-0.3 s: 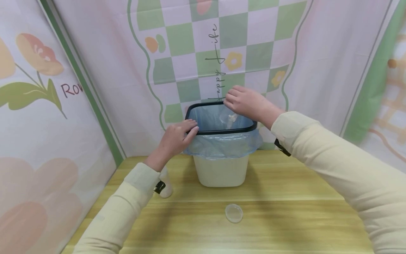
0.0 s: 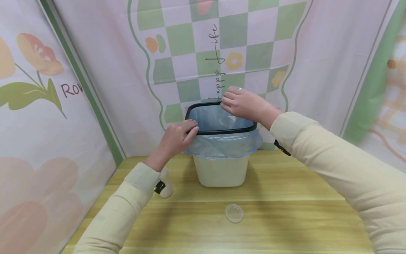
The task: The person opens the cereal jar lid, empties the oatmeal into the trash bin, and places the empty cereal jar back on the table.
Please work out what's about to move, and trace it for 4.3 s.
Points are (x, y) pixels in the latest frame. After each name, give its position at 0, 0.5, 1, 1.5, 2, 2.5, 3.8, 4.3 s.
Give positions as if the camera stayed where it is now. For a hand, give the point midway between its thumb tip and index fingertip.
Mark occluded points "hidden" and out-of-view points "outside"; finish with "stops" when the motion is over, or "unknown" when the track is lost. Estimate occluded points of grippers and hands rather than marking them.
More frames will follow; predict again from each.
clear plastic jar: (230, 111) (228, 107) (227, 105) (224, 107) (226, 95) (224, 101) (225, 105) hidden
right hand: (236, 101) (231, 106) (230, 106) (230, 110) (229, 100) (230, 103) (230, 106) unknown

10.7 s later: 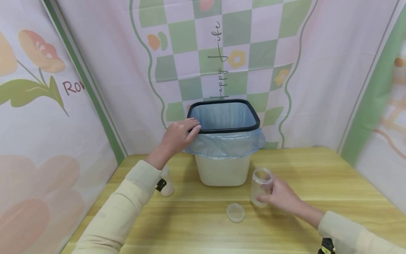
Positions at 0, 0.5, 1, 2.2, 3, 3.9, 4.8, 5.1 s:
right hand: (266, 189) (265, 190) (265, 190) (268, 187) (276, 190) (274, 203) (261, 209) (256, 210)

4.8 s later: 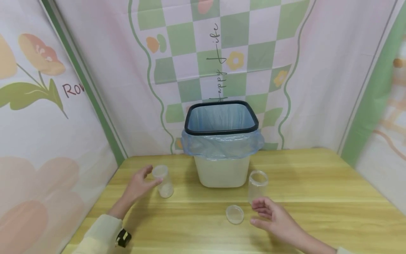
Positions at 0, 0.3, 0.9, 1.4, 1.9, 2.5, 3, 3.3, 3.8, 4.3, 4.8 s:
clear plastic jar with oatmeal: (164, 182) (164, 182) (163, 182) (164, 182) (166, 183) (178, 190) (189, 201) (195, 206) (203, 213) (208, 215) (211, 218)
translucent round jar lid: (160, 171) (160, 171) (160, 171) (161, 172) (165, 171) (179, 177) (194, 188) (200, 193) (210, 200) (217, 204) (222, 206)
left hand: (165, 171) (170, 178) (173, 181) (173, 180) (176, 181) (187, 189) (200, 200) (205, 206) (214, 212) (219, 216) (223, 217)
right hand: (260, 211) (255, 212) (249, 214) (246, 216) (244, 215) (243, 210) (239, 203) (236, 201) (231, 204) (228, 206) (227, 206)

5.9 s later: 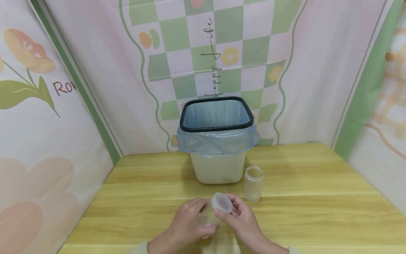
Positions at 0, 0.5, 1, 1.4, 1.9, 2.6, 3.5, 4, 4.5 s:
right hand: (227, 204) (228, 204) (230, 200) (232, 198) (230, 199) stops

